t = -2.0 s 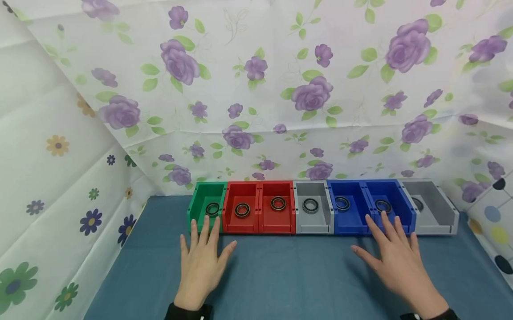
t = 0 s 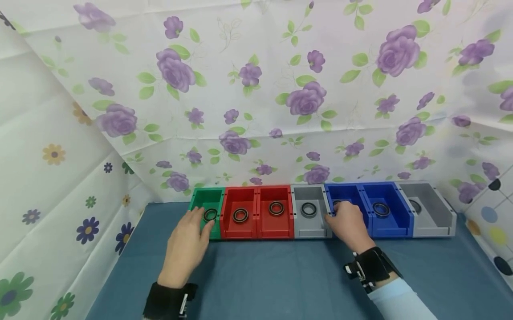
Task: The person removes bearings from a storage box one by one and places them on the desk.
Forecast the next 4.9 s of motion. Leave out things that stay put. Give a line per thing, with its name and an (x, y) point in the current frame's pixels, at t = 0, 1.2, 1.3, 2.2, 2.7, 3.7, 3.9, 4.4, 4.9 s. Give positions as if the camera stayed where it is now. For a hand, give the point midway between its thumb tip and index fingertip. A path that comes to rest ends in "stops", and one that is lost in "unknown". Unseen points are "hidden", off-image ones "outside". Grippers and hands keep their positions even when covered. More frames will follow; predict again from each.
black ring bearing: (210, 214) (210, 214) (210, 214) (213, 214) (214, 214) (209, 214) (204, 210) (203, 210) (214, 229)
left hand: (208, 214) (212, 208) (213, 209) (215, 212) (213, 213) (211, 212) (208, 207) (209, 204) (221, 223)

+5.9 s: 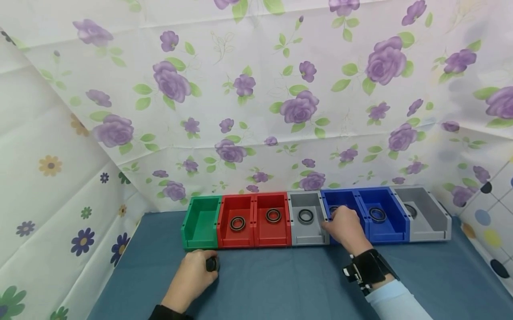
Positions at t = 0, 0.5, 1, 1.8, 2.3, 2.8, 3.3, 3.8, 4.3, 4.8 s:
left hand: (216, 261) (216, 264) (215, 265) (231, 226) (240, 213) (244, 213) (245, 215) (245, 223) (243, 223) (241, 217)

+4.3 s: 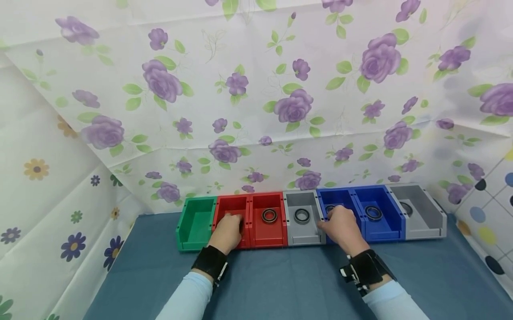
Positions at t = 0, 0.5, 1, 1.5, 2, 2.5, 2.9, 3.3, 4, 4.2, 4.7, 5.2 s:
black ring bearing: (240, 226) (236, 219) (224, 221) (215, 224) (220, 235) (229, 260) (231, 266) (231, 266) (230, 269) (230, 268) hidden hidden
left hand: (239, 224) (237, 218) (228, 218) (220, 219) (226, 231) (233, 256) (233, 263) (233, 265) (233, 269) (234, 267) (242, 246) (256, 217)

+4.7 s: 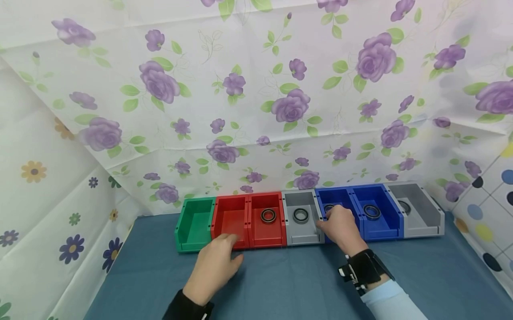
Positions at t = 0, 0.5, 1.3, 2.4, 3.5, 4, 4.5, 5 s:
left hand: (241, 246) (255, 217) (272, 204) (273, 212) (273, 220) (271, 223) (275, 220) (270, 214)

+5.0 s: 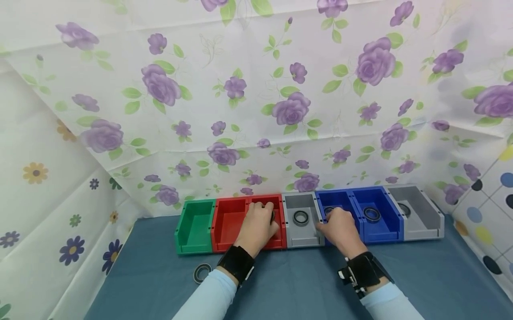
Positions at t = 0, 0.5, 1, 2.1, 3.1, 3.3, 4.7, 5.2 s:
black ring bearing: (272, 216) (259, 211) (246, 213) (253, 253) (258, 270) (257, 270) hidden hidden
left hand: (270, 216) (262, 207) (252, 207) (259, 249) (260, 269) (260, 269) (287, 226) (304, 212)

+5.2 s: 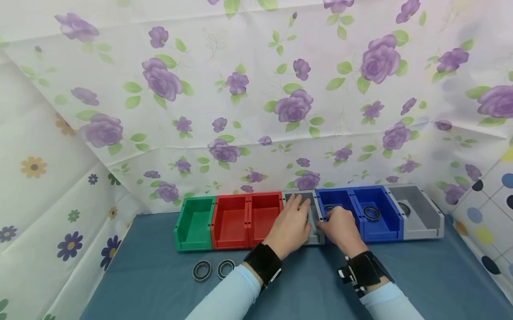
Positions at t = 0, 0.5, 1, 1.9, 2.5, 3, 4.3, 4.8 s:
black ring bearing: hidden hidden hidden hidden hidden hidden (280, 210) (279, 235)
left hand: (305, 210) (304, 208) (307, 212) (307, 219) (307, 220) (308, 215) (285, 207) (282, 233)

